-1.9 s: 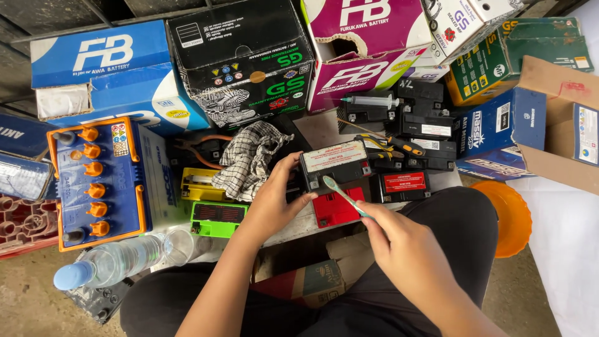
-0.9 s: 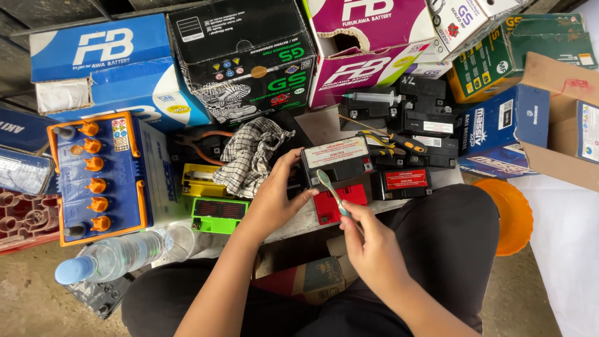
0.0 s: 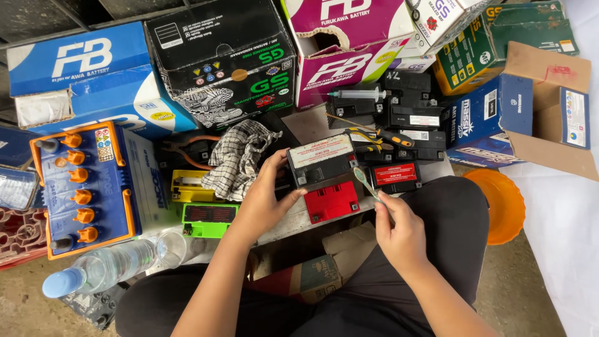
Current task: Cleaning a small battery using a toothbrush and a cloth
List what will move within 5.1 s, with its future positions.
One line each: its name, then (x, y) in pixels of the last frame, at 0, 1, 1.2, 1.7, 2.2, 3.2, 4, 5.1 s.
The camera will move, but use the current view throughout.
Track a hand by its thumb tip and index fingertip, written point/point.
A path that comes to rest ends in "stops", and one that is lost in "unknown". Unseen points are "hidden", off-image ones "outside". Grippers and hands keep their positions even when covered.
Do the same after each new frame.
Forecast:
green and white toothbrush: (374, 194) (365, 188) (367, 182) (380, 168) (383, 165) (381, 150) (385, 165) (385, 162)
right hand: (377, 205)/(377, 196) (369, 205)/(369, 191) (372, 199)/(372, 185) (389, 183)/(385, 168) (403, 172)/(391, 162) (410, 150)/(394, 140) (410, 176)/(394, 171) (411, 171)/(401, 170)

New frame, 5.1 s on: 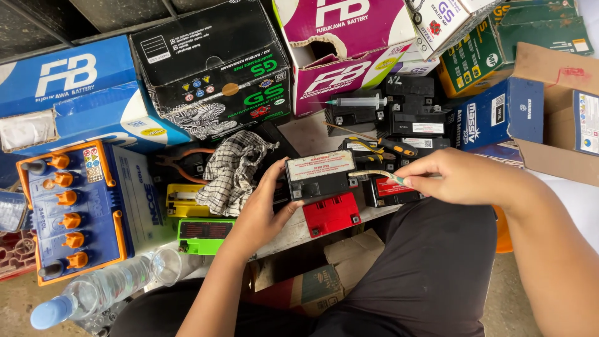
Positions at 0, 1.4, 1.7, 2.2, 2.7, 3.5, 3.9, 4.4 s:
green and white toothbrush: (385, 174) (396, 175) (380, 176) (383, 175) (402, 171) (330, 217) stops
right hand: (411, 185)/(401, 182) (420, 187)/(409, 174) (406, 185)/(390, 171) (408, 184)/(391, 170) (425, 182)/(416, 168) (347, 240)/(343, 222) (351, 242)/(342, 225) (350, 244)/(346, 225)

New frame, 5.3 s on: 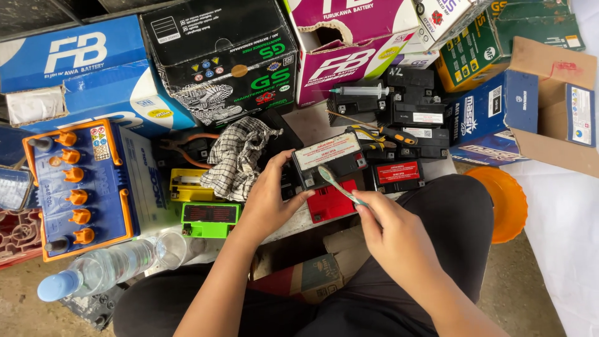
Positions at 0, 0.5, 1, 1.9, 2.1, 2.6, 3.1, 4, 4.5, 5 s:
green and white toothbrush: (346, 193) (337, 189) (339, 194) (331, 196) (335, 185) (337, 195) (333, 203) (344, 199) (347, 198) (332, 195)
right hand: (360, 213)/(357, 196) (352, 209)/(349, 191) (351, 214)/(353, 201) (342, 216)/(343, 203) (341, 204)/(343, 193) (346, 216)/(346, 205) (345, 222)/(347, 210) (356, 215)/(358, 205) (361, 215)/(363, 205) (343, 214)/(340, 203)

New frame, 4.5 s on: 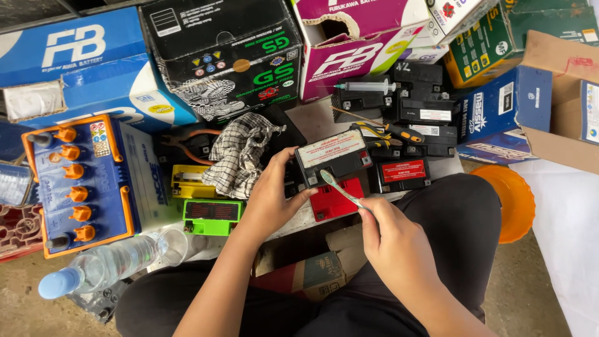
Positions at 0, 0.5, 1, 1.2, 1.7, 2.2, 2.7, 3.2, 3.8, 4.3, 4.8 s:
green and white toothbrush: (349, 197) (334, 194) (343, 180) (343, 179) (343, 179) (344, 180) (349, 178) (350, 187) (355, 191) (358, 169) (353, 178)
right hand: (363, 215)/(365, 205) (345, 213)/(342, 202) (370, 192)/(360, 183) (369, 187)/(358, 186) (369, 189)/(360, 186) (370, 188)/(361, 188) (373, 186)/(367, 187) (368, 203)/(370, 192) (370, 203)/(372, 192) (366, 185)/(366, 178) (363, 200)/(367, 187)

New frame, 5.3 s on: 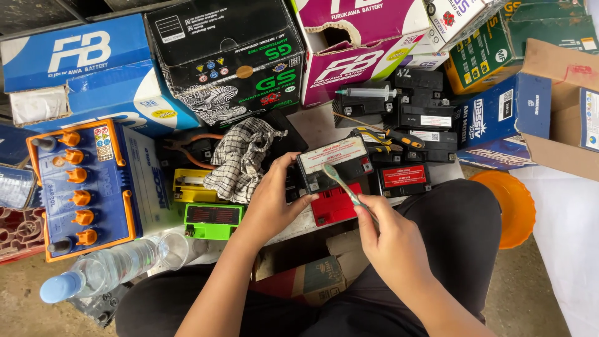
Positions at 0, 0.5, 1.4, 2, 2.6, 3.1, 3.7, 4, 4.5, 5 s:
green and white toothbrush: (350, 193) (348, 197) (346, 202) (334, 195) (334, 195) (336, 192) (330, 194) (329, 191) (324, 196) (337, 189)
left hand: (314, 198)/(296, 156) (313, 197)/(294, 155) (313, 197)/(293, 154) (311, 201)/(291, 154) (280, 187)/(285, 155) (316, 199)/(290, 149) (318, 195)/(292, 152) (318, 193)/(292, 151) (298, 194)/(295, 151) (319, 196)/(292, 151)
right hand: (358, 213)/(362, 200) (358, 217)/(361, 205) (356, 221)/(359, 209) (342, 215)/(344, 201) (341, 220)/(342, 207) (344, 211)/(342, 202) (340, 216)/(341, 203) (336, 210)/(337, 201) (333, 213)/(332, 205) (344, 210)/(346, 200)

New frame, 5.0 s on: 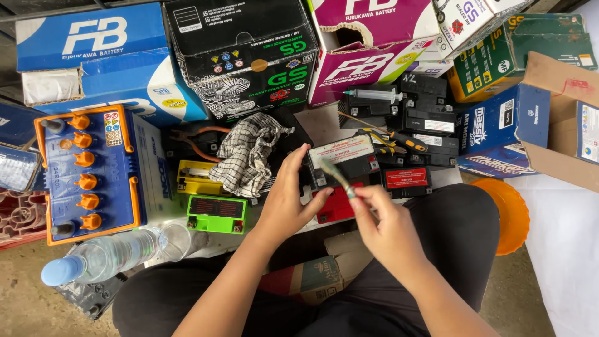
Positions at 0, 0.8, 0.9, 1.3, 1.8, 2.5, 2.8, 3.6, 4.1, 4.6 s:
green and white toothbrush: (346, 185) (344, 197) (340, 196) (343, 193) (340, 191) (344, 196) (341, 196) (345, 195) (356, 191) (359, 199)
right hand: (353, 206)/(355, 196) (350, 219)/(353, 208) (344, 220)/(347, 209) (352, 216)/(350, 210) (351, 212)/(342, 210) (354, 215)/(346, 213) (349, 220)/(345, 219) (353, 218)/(349, 219) (370, 211)/(365, 202) (369, 213)/(372, 201)

